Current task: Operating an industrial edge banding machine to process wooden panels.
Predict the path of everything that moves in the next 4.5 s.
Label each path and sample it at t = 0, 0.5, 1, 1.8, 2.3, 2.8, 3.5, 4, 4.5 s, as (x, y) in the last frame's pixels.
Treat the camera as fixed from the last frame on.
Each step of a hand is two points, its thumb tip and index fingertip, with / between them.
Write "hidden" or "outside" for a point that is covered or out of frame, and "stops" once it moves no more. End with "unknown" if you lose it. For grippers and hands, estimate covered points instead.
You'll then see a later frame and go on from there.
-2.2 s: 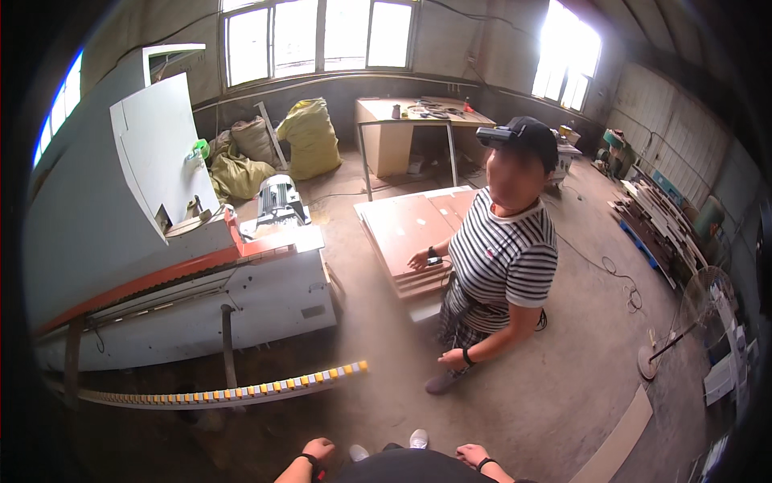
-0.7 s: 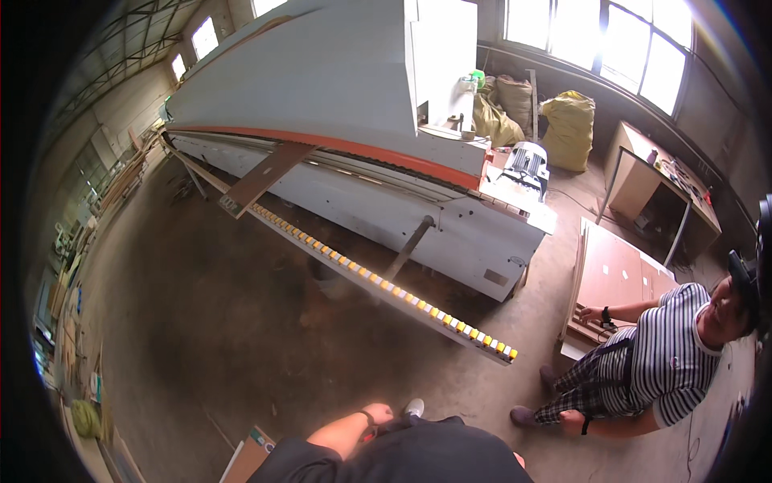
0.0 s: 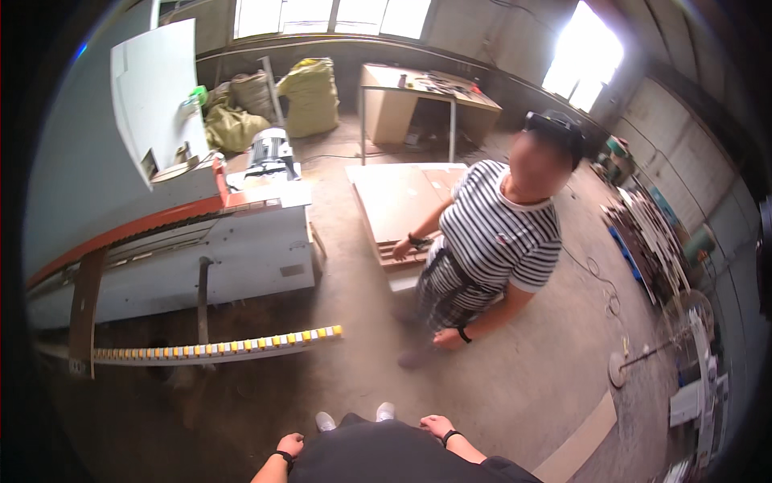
brown wooden panel with stickers: (84, 312) (84, 312) (84, 312) (84, 312) (84, 312) (84, 312) (84, 312) (269, 276) (291, 288)
right hand: (421, 418)/(420, 421) (426, 422)/(424, 426) (429, 421)/(427, 424) (434, 419)/(432, 422) (433, 410)/(431, 413) (441, 407)/(440, 411) (383, 370)/(382, 373) (345, 350)/(348, 355) (374, 392)/(380, 391)

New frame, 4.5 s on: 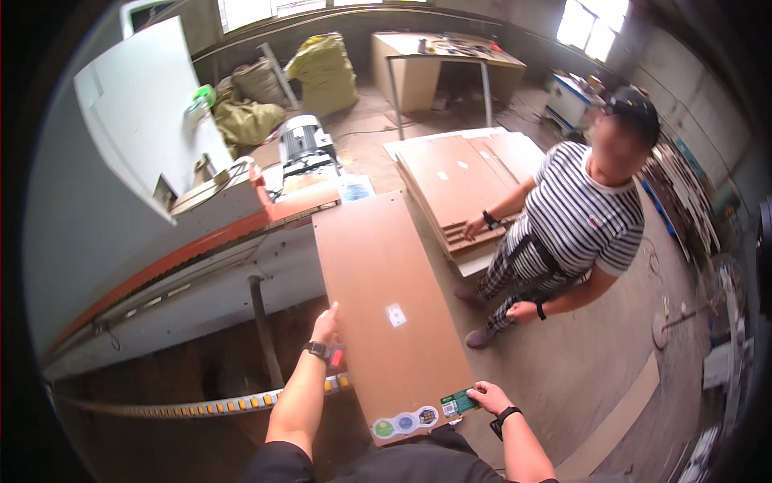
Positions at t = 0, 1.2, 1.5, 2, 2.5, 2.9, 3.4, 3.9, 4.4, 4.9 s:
brown wooden panel with stickers: (388, 314) outside outside hidden hidden hidden hidden outside outside outside
left hand: (336, 302)/(345, 306) (466, 446)/(476, 433) outside outside outside outside outside outside outside outside
right hand: (468, 390)/(470, 386) (570, 481)/(575, 469) outside outside outside outside outside outside outside outside

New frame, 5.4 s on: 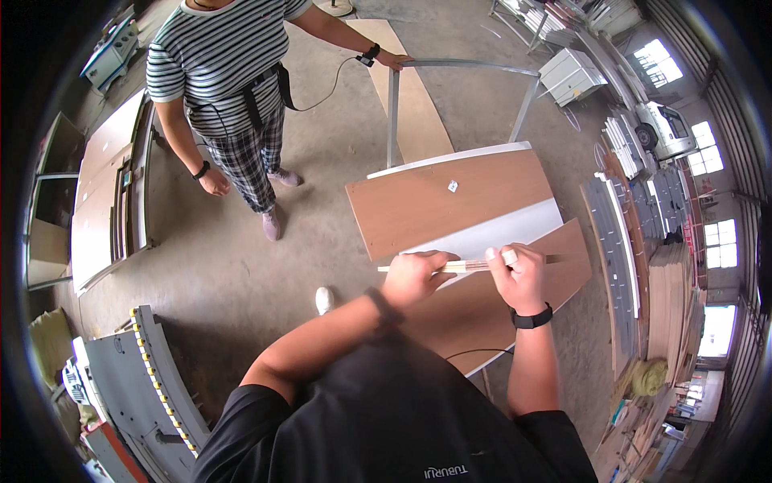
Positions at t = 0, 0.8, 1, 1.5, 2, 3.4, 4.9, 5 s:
brown wooden panel with stickers: (473, 266) (503, 255) (508, 255) (518, 254) (516, 253) (527, 259) (519, 270) (519, 270)
strip of edge banding: (507, 256) (547, 251) (559, 247) (577, 256) (569, 251) (591, 262) (576, 269) (575, 268)
left hand: (451, 270)/(454, 258) (462, 263)/(461, 250) (463, 263)/(461, 250) (464, 263)/(463, 251) (464, 260)/(463, 246) (457, 267)/(459, 252) stops
right hand: (490, 250)/(508, 266) (565, 239)/(558, 261) (540, 239)/(541, 252) (592, 242)/(580, 260) (571, 241)/(557, 236) (595, 250)/(583, 246) (606, 257)/(591, 255) (605, 255)/(590, 254)

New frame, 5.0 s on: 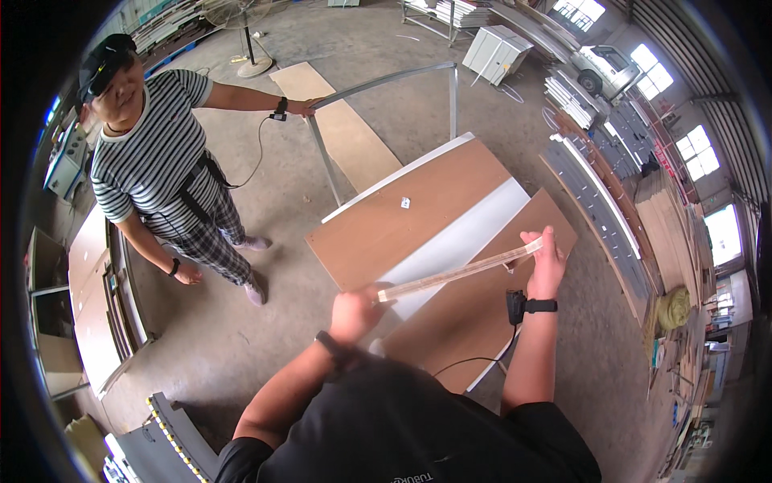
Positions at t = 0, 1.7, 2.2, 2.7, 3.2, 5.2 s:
brown wooden panel with stickers: (456, 277) (437, 255) (423, 257) (403, 266) (396, 258) outside
strip of edge banding: (534, 246) hidden (201, 378) stops
left hand: (393, 299)/(389, 287) (393, 290)/(390, 284) (369, 290)/(368, 278) (352, 288)/(348, 278) (345, 284)/(329, 259) outside
right hand: (548, 227)/(533, 231) (365, 340)/(368, 309) (508, 235)/(525, 216) (482, 216)/(477, 212) (458, 223)/(464, 213) (388, 468)/(378, 467)

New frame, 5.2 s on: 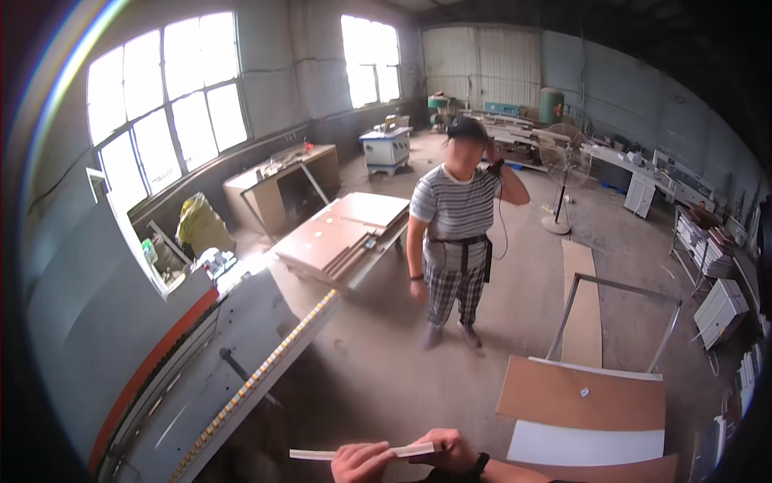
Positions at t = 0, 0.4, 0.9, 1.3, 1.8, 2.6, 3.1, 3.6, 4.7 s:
brown wooden panel with stickers: (392, 453) (376, 461) (369, 434) (356, 411) (375, 405) (352, 434) outside outside hidden
left hand: (390, 455)/(395, 451) (372, 463)/(372, 461) (352, 440)/(352, 439) (368, 414)/(365, 396) (368, 417)/(364, 399) (371, 450)/(363, 435) outside unknown
right hand: (417, 456)/(415, 447) (401, 462)/(397, 452) (390, 434)/(387, 427) (392, 406)/(394, 400) (386, 407)/(386, 399) (368, 436)/(365, 428) outside outside unknown

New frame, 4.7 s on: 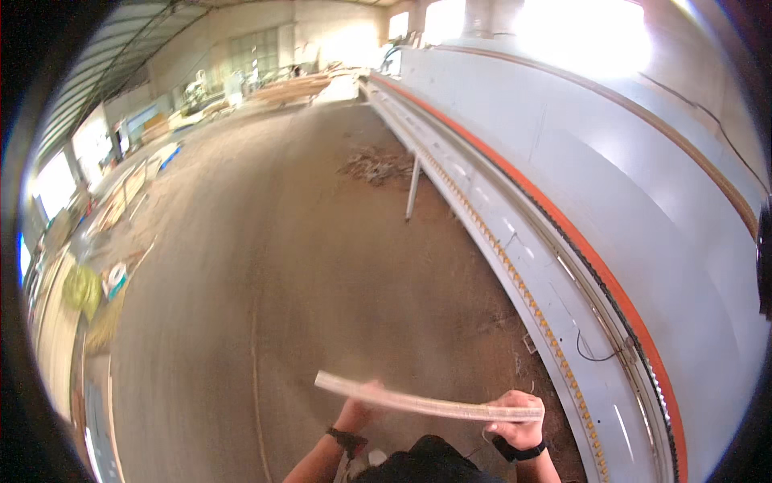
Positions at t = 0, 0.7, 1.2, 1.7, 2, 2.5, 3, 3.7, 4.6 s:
brown wooden panel with stickers: (425, 406) (430, 250) (395, 211) (347, 156) (321, 142) (309, 124) (301, 118) (313, 94) (330, 90)
left hand: (384, 397)/(383, 384) (384, 239)/(387, 235) (362, 193)/(364, 197) (331, 154)/(325, 158) (311, 149)/(306, 149) (301, 140)/(296, 142) (293, 119)/(290, 120) (305, 95)/(304, 96) (318, 92)/(317, 93)
right hand: (487, 422)/(495, 407) (476, 266)/(478, 272) (431, 229)/(427, 232) (385, 157)/(389, 161) (346, 132)/(350, 131) (315, 110)/(316, 106) (327, 112)/(329, 111) (336, 101)/(336, 103) (339, 86)/(340, 89)

